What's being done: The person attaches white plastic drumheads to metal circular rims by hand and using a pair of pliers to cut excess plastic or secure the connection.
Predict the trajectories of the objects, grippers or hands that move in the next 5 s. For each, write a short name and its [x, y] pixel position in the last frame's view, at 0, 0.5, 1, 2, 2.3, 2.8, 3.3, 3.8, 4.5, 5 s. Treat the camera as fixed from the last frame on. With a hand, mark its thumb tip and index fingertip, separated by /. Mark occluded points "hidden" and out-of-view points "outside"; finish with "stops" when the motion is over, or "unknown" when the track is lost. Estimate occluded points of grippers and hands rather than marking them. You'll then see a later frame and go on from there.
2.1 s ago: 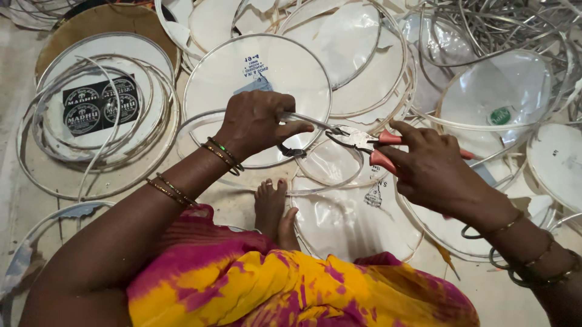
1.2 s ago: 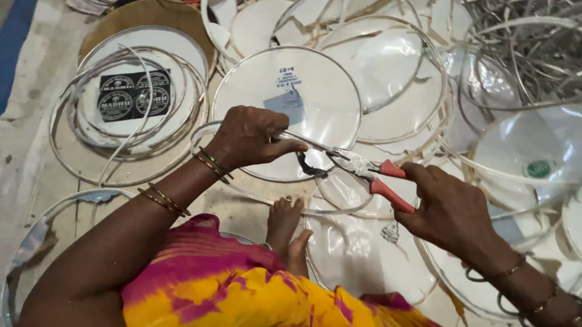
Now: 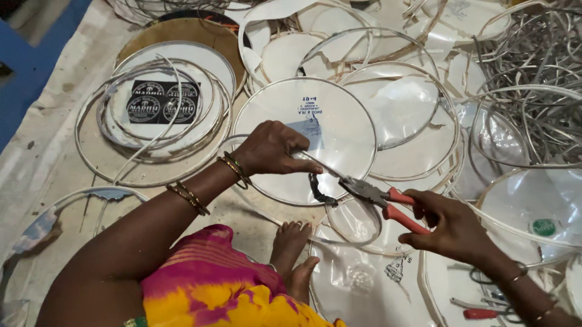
red-handled pliers: [380, 199] [382, 199] [388, 201] [393, 199] [378, 205] [379, 223] [384, 220] [387, 225] [394, 246] [352, 221]
white plastic drumhead ring: [300, 190] [303, 190] [301, 190] [305, 188] [305, 189] [304, 195] [305, 194] [305, 197] [321, 190] [323, 156]
left hand: [319, 173]/[283, 154] [320, 175]/[289, 158] [324, 173]/[290, 158] [326, 172]/[296, 158] [316, 174]/[287, 158] [322, 189]/[287, 164] [328, 182]/[293, 160] [331, 186]/[295, 163] [328, 121]/[304, 107] [318, 111]/[303, 69]
right hand: [399, 239]/[402, 194] [410, 232]/[397, 197] [423, 240]/[393, 202] [423, 229]/[414, 194] [406, 245]/[406, 195] [400, 266]/[398, 216] [391, 260]/[409, 217] [394, 268]/[393, 218] [385, 280]/[416, 251] [341, 252]/[370, 238]

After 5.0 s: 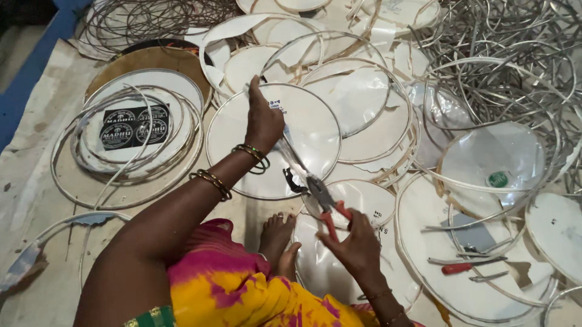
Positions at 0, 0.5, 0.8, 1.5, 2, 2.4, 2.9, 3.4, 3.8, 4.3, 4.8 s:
red-handled pliers: [326, 203] [317, 237] [315, 236] [314, 242] [315, 226] [307, 228] [315, 207] [305, 209] [294, 210] [297, 208] [301, 205]
white plastic drumhead ring: [289, 150] [286, 143] [285, 142] [288, 149] [296, 134] [301, 132] [307, 126] [313, 136] [289, 112] stops
left hand: [277, 110]/[255, 74] [276, 123]/[250, 90] [274, 128]/[253, 96] [271, 129]/[252, 96] [291, 128]/[277, 91] [300, 116]/[279, 94] [309, 106]/[297, 90] [299, 103]/[291, 92] [299, 98]/[281, 77] [296, 100]/[278, 80] [293, 94]/[278, 76]
right hand: [322, 233]/[345, 215] [329, 265]/[316, 253] [331, 257]/[317, 251] [334, 262]/[312, 253] [333, 239]/[324, 253] [313, 246]/[297, 232] [316, 223]/[300, 209] [304, 230]/[291, 211] [292, 233]/[281, 209] [302, 232]/[284, 206] [300, 219]/[288, 210]

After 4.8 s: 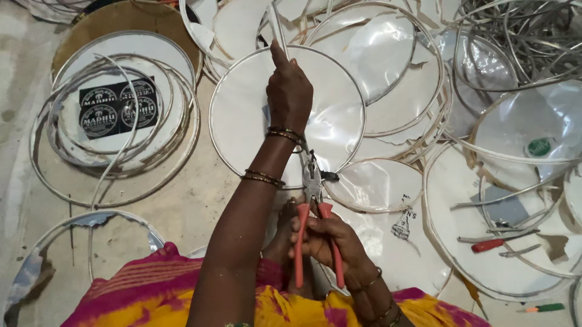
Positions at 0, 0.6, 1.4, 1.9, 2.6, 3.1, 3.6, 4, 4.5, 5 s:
red-handled pliers: [314, 202] [312, 234] [324, 223] [336, 214] [329, 226] [327, 229] [336, 221] [354, 224] [340, 226] [347, 231]
white plastic drumhead ring: [289, 82] [314, 123] [294, 108] [326, 89] [311, 99] [310, 107] [322, 89] [335, 93] [323, 82] [328, 101]
metal rim strip: hidden hidden hidden hidden hidden [344, 176] [371, 181] [395, 203] [425, 213] [488, 157]
left hand: [296, 63]/[275, 40] [268, 86]/[250, 86] [275, 112]/[271, 104] [333, 106]/[318, 81] [290, 117]/[298, 106] [311, 111]/[297, 89] [323, 93]/[312, 76] [322, 98]/[308, 83] [330, 140]/[339, 133] [348, 138]/[348, 124]
right hand: [314, 219]/[299, 208] [309, 248]/[299, 228] [323, 240]/[305, 223] [333, 229]/[319, 221] [322, 244]/[312, 217] [330, 238]/[305, 229] [335, 235]/[310, 230] [352, 242]/[325, 223] [343, 240]/[317, 217] [360, 234]/[330, 231]

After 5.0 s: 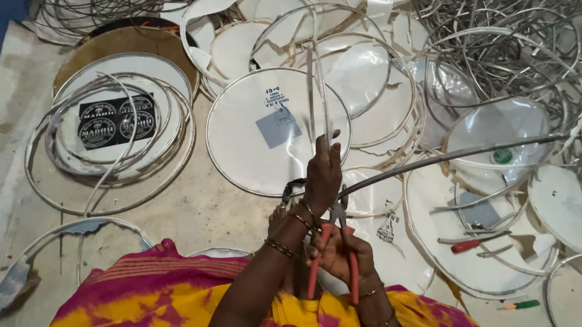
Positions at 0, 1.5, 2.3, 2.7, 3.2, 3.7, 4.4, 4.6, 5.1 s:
red-handled pliers: [337, 227] [368, 252] [352, 232] [345, 228] [385, 246] [368, 244] [352, 250] [359, 244] [394, 257]
white plastic drumhead ring: [318, 114] [314, 113] [314, 114] [325, 105] [311, 109] [325, 114] [346, 129] [336, 122] [322, 102]
metal rim strip: [450, 156] [449, 247] [469, 187] [456, 194] [448, 231] [452, 244] [477, 251] [479, 219] [450, 236]
left hand: [336, 144]/[336, 134] [309, 80]/[303, 83] [341, 149]/[341, 149] [342, 129]/[333, 119] [334, 148]/[313, 130] [337, 165]/[340, 167] [366, 176]/[367, 178] [360, 163]/[355, 167] [321, 93]/[316, 80]
right hand: [349, 229]/[323, 228] [368, 264]/[347, 263] [356, 236]/[327, 232] [351, 234]/[332, 244] [394, 249]/[368, 251] [375, 254]/[342, 240] [359, 252]/[332, 250] [363, 247]/[347, 258] [406, 265]/[389, 286]

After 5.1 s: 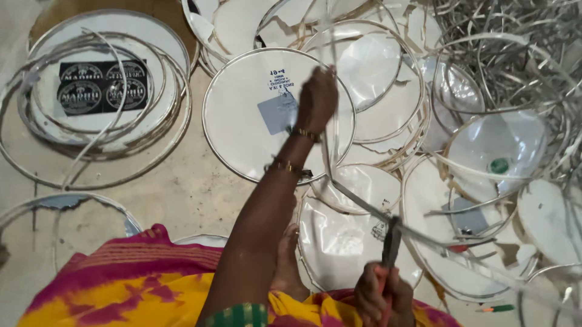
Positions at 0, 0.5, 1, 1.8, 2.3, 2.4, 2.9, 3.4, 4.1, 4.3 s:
red-handled pliers: [387, 263] [381, 252] [375, 260] [349, 276] [345, 254] [346, 252] [367, 248] [354, 246] [335, 254] [333, 249]
white plastic drumhead ring: [330, 91] [319, 108] [322, 110] [365, 128] [364, 137] [359, 133] [339, 79] [333, 103] [340, 120] [341, 116]
metal rim strip: [446, 250] [456, 241] [458, 238] [423, 284] [467, 269] [467, 270] [438, 253] [457, 243] [463, 265] [467, 247]
left hand: [331, 80]/[328, 65] [337, 169]/[337, 172] [344, 164]/[337, 181] [352, 177]/[340, 197] [382, 172]/[368, 163] [384, 163]/[369, 153] [360, 66]/[339, 65] [344, 161]/[344, 171] [349, 163]/[353, 180] [353, 157]/[356, 168]
right hand: [397, 272]/[378, 291] [390, 257]/[358, 246] [386, 266]/[352, 260] [354, 289]/[321, 271] [347, 258]/[330, 264] [346, 255]/[330, 260] [367, 263]/[351, 265] [356, 254]/[329, 248] [340, 261]/[317, 262] [336, 255]/[318, 262]

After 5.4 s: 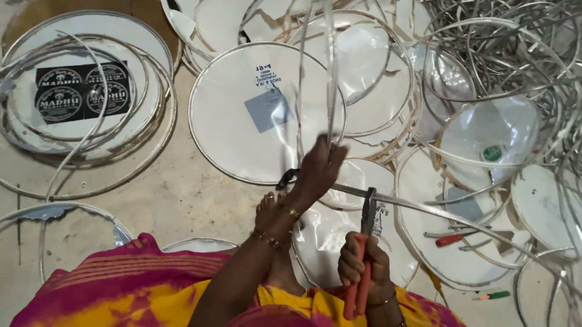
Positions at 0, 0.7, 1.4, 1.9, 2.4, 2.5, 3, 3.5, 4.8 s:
red-handled pliers: [365, 236] [345, 243] [359, 245] [362, 244] [333, 244] [331, 238] [380, 280] [364, 243] [350, 224]
white plastic drumhead ring: [316, 91] [303, 119] [287, 78] [287, 106] [302, 112] [294, 115] [241, 104] [168, 99] [246, 137]
metal rim strip: [464, 221] [465, 181] [438, 228] [447, 217] [462, 214] [467, 201] [437, 265] [429, 222] [450, 239]
left hand: [344, 147]/[336, 138] [346, 153]/[351, 165] [316, 60]/[312, 65] [318, 150]/[317, 164] [339, 144]/[338, 155] [336, 137]/[332, 143] outside/[225, 12] [89, 101]/[119, 111] [290, 127]/[295, 126]
right hand: [373, 236]/[357, 251] [353, 247]/[327, 250] [369, 247]/[354, 267] [370, 247]/[344, 251] [337, 245]/[321, 257] [337, 240]/[322, 253] [392, 301]/[375, 303] [373, 243]/[347, 240] [327, 150]/[325, 133]

